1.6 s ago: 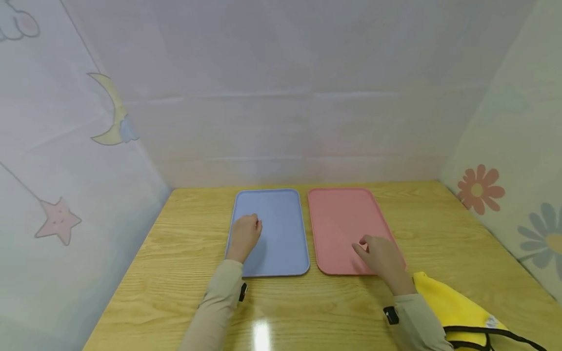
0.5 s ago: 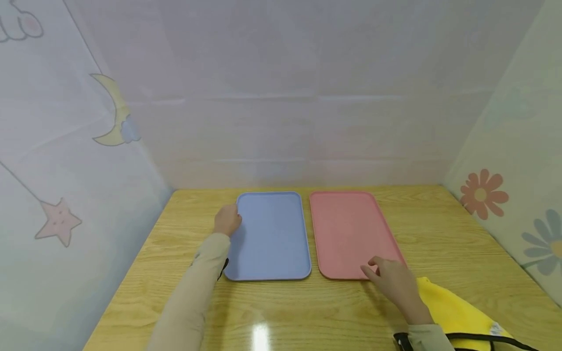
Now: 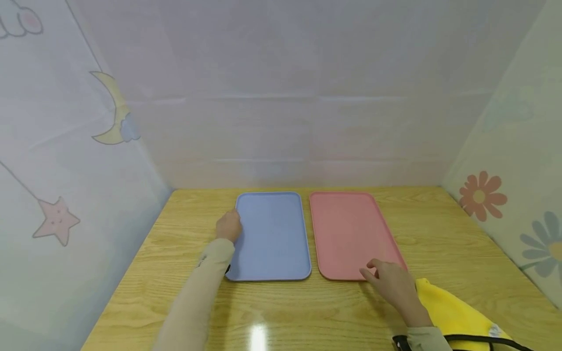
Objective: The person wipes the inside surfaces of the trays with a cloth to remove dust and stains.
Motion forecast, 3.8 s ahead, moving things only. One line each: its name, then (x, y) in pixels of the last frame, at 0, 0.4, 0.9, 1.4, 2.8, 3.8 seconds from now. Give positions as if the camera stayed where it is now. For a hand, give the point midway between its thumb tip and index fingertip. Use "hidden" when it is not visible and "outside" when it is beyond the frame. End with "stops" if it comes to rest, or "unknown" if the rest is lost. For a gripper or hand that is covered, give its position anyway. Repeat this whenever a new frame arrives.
blue plastic tray: (270, 235) (270, 235) (269, 235) (273, 235) (272, 235) (297, 245)
left hand: (240, 220) (238, 225) (239, 228) (240, 227) (240, 222) (263, 229)
right hand: (370, 271) (370, 273) (370, 273) (367, 275) (364, 289) (402, 285)

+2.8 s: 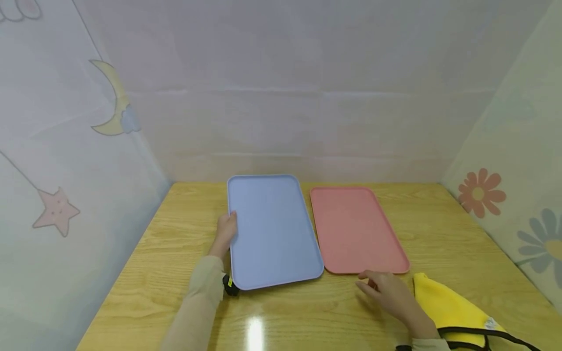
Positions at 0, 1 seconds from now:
blue plastic tray: (271, 229) (297, 240)
left hand: (240, 216) (264, 223)
right hand: (363, 284) (400, 280)

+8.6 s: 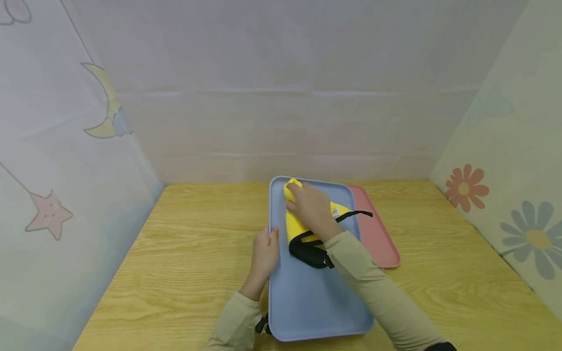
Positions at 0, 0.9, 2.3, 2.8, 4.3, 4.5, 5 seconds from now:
blue plastic tray: (317, 255) (307, 254) (312, 255) (313, 256) (304, 254) stops
yellow cloth with black trim: (312, 224) (345, 229) (303, 233) (299, 236) (339, 235) stops
left hand: (284, 235) (276, 233) (278, 231) (281, 230) (271, 232) stops
right hand: (294, 196) (335, 199) (286, 201) (280, 206) (328, 205) (333, 206) (329, 203)

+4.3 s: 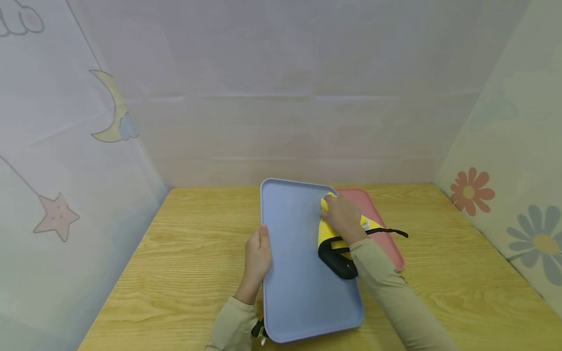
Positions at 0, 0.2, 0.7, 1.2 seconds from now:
yellow cloth with black trim: (342, 238) (344, 238) (342, 236) (321, 233)
right hand: (330, 208) (335, 209) (331, 205) (304, 205)

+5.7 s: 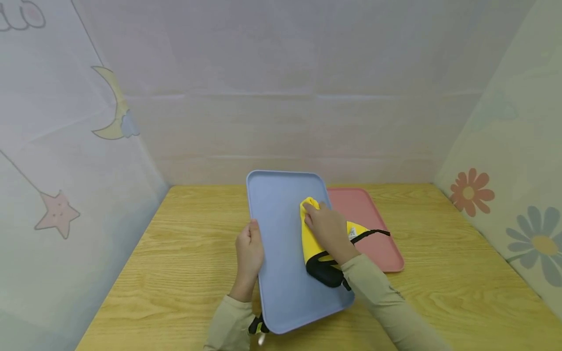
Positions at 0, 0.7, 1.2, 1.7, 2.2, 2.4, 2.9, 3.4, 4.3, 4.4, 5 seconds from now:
yellow cloth with black trim: (328, 244) (337, 247) (330, 245) (309, 247) (290, 256) (290, 257) (302, 259) (327, 253) (319, 252) (316, 254) (286, 269)
right hand: (311, 211) (325, 213) (314, 213) (290, 215) (264, 226) (262, 229) (277, 231) (309, 222) (302, 222) (297, 224) (260, 244)

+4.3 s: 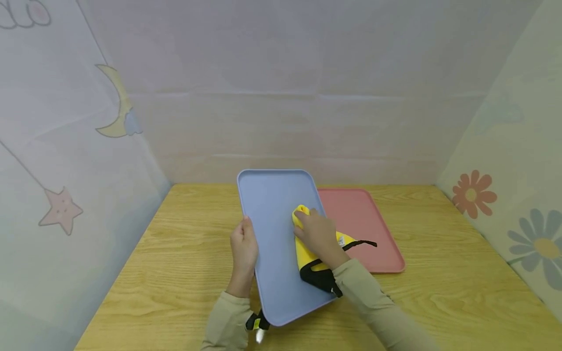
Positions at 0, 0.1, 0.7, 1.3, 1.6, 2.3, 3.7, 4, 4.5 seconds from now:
yellow cloth with black trim: (320, 252) (316, 253) (286, 268) (300, 264) (315, 259) (338, 255) (290, 275) (295, 274) (321, 265)
right hand: (302, 222) (298, 223) (261, 243) (275, 238) (293, 231) (324, 225) (263, 252) (270, 249) (302, 237)

